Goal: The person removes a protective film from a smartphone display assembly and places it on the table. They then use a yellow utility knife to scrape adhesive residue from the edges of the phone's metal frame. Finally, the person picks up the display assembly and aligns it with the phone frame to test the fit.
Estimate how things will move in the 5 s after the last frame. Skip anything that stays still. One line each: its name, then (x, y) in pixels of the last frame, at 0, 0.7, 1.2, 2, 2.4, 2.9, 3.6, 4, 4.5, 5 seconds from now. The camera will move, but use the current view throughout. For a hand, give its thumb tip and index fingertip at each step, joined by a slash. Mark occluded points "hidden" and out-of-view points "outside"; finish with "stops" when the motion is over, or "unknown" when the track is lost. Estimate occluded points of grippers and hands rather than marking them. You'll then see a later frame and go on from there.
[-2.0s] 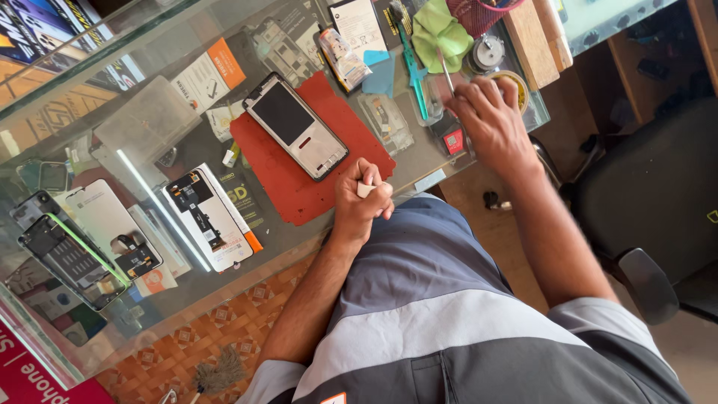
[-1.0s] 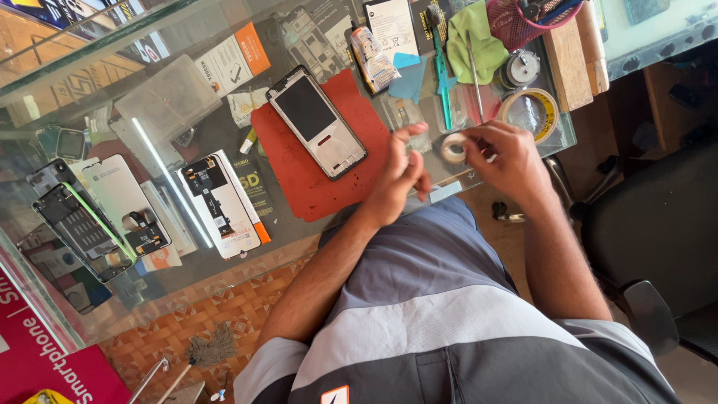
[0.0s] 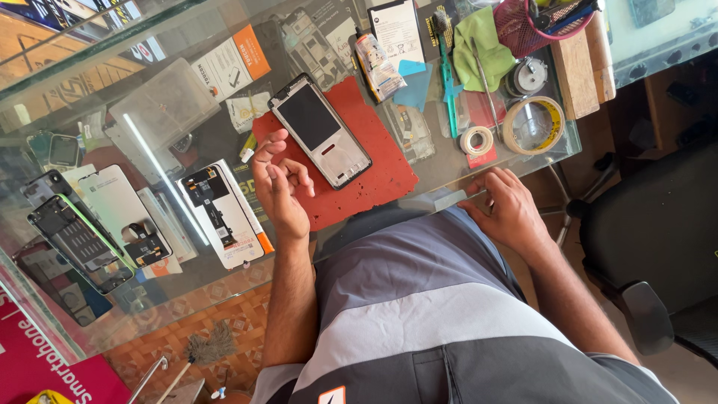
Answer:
smartphone display assembly: (221, 217) (221, 217) (221, 217) (212, 229) (272, 251) (353, 262) (365, 246) (368, 261) (383, 254) (386, 254)
white tape strip: (450, 200) (450, 200) (450, 200) (403, 189) (393, 150) (384, 173) (372, 204) (410, 209) (394, 189) (394, 188)
left hand: (271, 166)/(282, 148) (281, 162)/(269, 152) (204, 212)/(184, 214) (241, 203)/(185, 211) (285, 222)/(239, 186) (347, 211)/(363, 190) (360, 208)/(362, 205) (387, 250)/(369, 203) (371, 204)/(373, 188) (366, 199)/(371, 194)
right hand: (461, 207)/(473, 191) (463, 201)/(469, 199) (449, 199)/(453, 192) (423, 191)/(424, 189) (404, 162)/(419, 154) (386, 231)/(362, 198) (377, 237)/(391, 190) (410, 192)/(416, 187) (405, 186)/(419, 185) (419, 191)/(422, 186)

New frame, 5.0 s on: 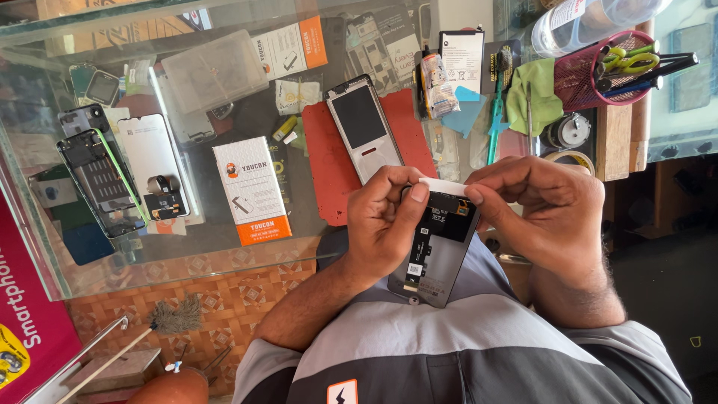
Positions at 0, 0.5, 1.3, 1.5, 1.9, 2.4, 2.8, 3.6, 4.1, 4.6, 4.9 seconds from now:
white tape strip: (444, 186) (446, 190) (442, 188) (441, 188) (441, 187) (442, 189) (442, 191) (431, 203) (445, 188) (454, 191) (455, 191)
right hand: (476, 194)/(480, 190) (477, 197)/(478, 197) (469, 198)/(474, 194) (467, 199)/(470, 196) (467, 201)/(472, 199) (466, 202)/(472, 201) (466, 204)/(471, 199) (435, 223)/(459, 183) (464, 201)/(466, 194) (483, 197)/(487, 197) (486, 198)/(494, 201)

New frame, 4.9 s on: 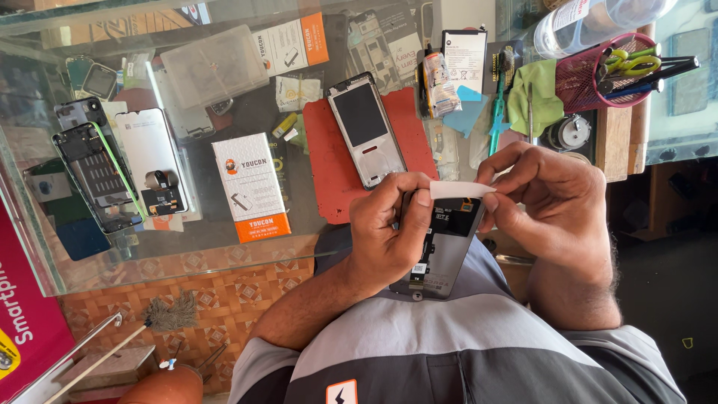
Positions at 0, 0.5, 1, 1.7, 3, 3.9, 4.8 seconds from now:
left hand: (425, 191)/(431, 189) (434, 202)/(436, 181) (432, 188)/(437, 181) stops
right hand: (492, 198)/(500, 200) (482, 196)/(493, 192) (485, 201)/(494, 199) (492, 205)/(500, 203) (495, 211)/(500, 209) (492, 212)/(499, 211) (474, 203)/(476, 193)

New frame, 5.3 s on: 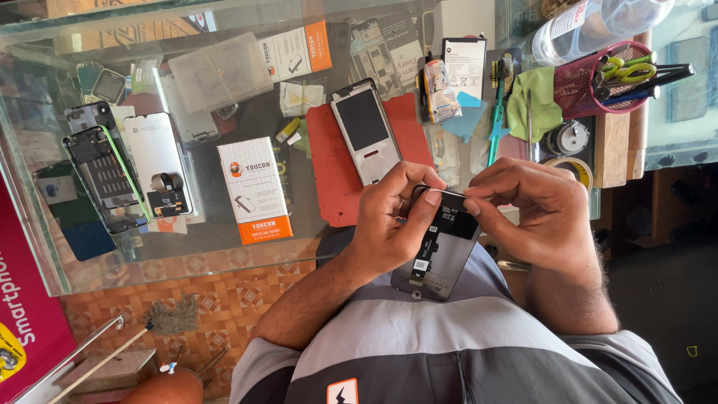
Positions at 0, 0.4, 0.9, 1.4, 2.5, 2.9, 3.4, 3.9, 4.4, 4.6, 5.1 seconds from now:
smartphone display assembly: (434, 242) (435, 244) (432, 245) (432, 249) (450, 220) (451, 209) (451, 201) (444, 202) (429, 197) (428, 196) (466, 203)
white tape strip: (455, 193) (449, 200) (443, 203) (441, 207) hidden hidden hidden hidden hidden hidden hidden
left hand: (436, 193)/(438, 186) (433, 195)/(436, 186) (416, 217)/(439, 188) (448, 213)/(444, 206) (443, 223)/(441, 213) (432, 218)/(434, 205) (439, 216)/(432, 211) (441, 215)/(440, 210) (446, 220)/(446, 211) (442, 215)/(441, 206) (455, 207)/(457, 194)
right hand: (470, 204)/(473, 193) (465, 210)/(458, 194) (465, 209)/(461, 205) (473, 226)/(465, 213) (485, 212)/(475, 205) (470, 193)/(487, 198) (471, 204)/(470, 203) (477, 218)/(459, 207) (473, 233)/(456, 216) (474, 229)/(455, 215) (456, 209)/(478, 193)

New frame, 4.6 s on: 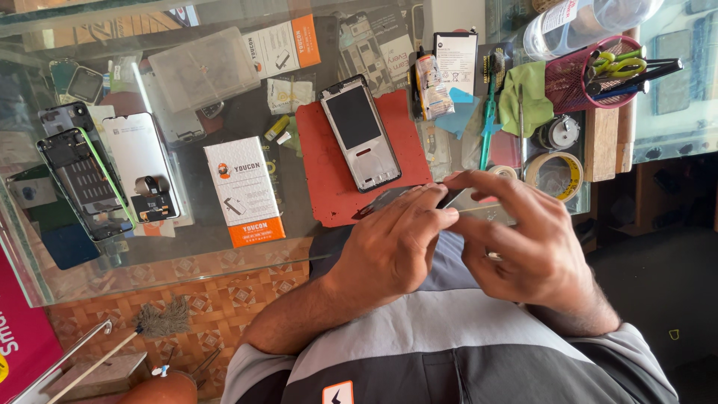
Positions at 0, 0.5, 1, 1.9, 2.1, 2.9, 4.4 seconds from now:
smartphone display assembly: (426, 195) (463, 202) (469, 196) (408, 221) (396, 226) (391, 220) (233, 199)
white tape strip: hidden hidden hidden (424, 192) (409, 193) (406, 180) hidden
left hand: (440, 214)/(440, 206) (454, 206)/(456, 193) (463, 189)/(472, 177) (409, 191)/(415, 184) (383, 193)/(395, 188) (381, 206)/(393, 187) (210, 178)/(199, 156)
right hand: (473, 228)/(454, 215) (455, 208)/(477, 191) (485, 194)/(504, 184) (443, 190)/(431, 184) (421, 201)/(416, 183) (400, 185)/(410, 162) (439, 132)/(466, 94)

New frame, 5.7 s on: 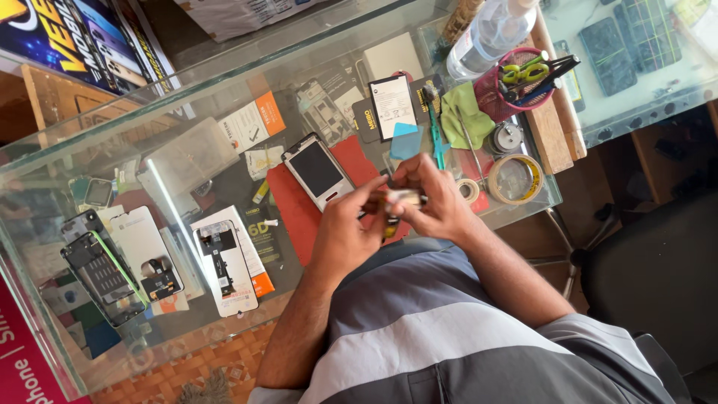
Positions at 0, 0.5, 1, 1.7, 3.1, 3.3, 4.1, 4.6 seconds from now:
metal phone frame: (319, 175) (319, 175) (319, 175) (319, 175) (314, 199) stops
yellow glue tube: (397, 208) (389, 221) (381, 216) (394, 171) (381, 216) (381, 219) (382, 223) (384, 228)
left hand: (390, 205)/(387, 176) (386, 204)/(386, 204) (376, 194)/(372, 188) (317, 167)/(263, 159) (301, 176)/(288, 151) stops
right hand: (389, 204)/(401, 175) (402, 198)/(388, 191) (382, 195)/(389, 190) (394, 172)/(393, 160) (375, 218)/(370, 205) (375, 222)/(370, 208) (375, 226)/(371, 214) (379, 230)/(373, 217)

